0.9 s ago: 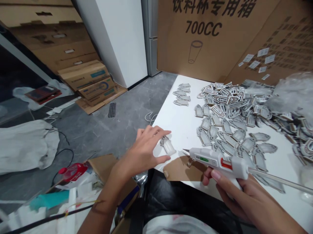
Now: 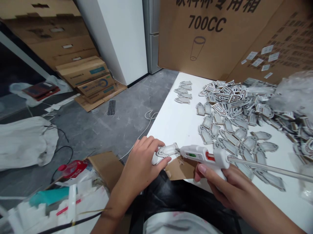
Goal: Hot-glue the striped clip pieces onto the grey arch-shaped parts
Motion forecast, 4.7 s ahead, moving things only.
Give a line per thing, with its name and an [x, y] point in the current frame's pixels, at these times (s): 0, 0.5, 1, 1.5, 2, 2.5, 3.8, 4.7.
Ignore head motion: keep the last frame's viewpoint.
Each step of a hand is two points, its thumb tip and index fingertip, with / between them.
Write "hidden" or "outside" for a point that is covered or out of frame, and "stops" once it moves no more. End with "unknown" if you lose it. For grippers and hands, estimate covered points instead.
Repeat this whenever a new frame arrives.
white hot glue gun: [207, 157] [206, 156] [205, 158] [206, 158] [214, 166] [221, 173] [251, 167] [252, 157]
left hand: [167, 158]/[165, 150] [167, 158]/[165, 150] [167, 158]/[165, 152] [167, 158]/[164, 152] [167, 158]/[163, 153] [164, 155]/[163, 143] [163, 158]/[162, 146] [202, 122]/[202, 114]
right hand: [199, 167]/[210, 190] [200, 172]/[203, 186] [199, 184]/[195, 174] [202, 185]/[195, 171] unknown

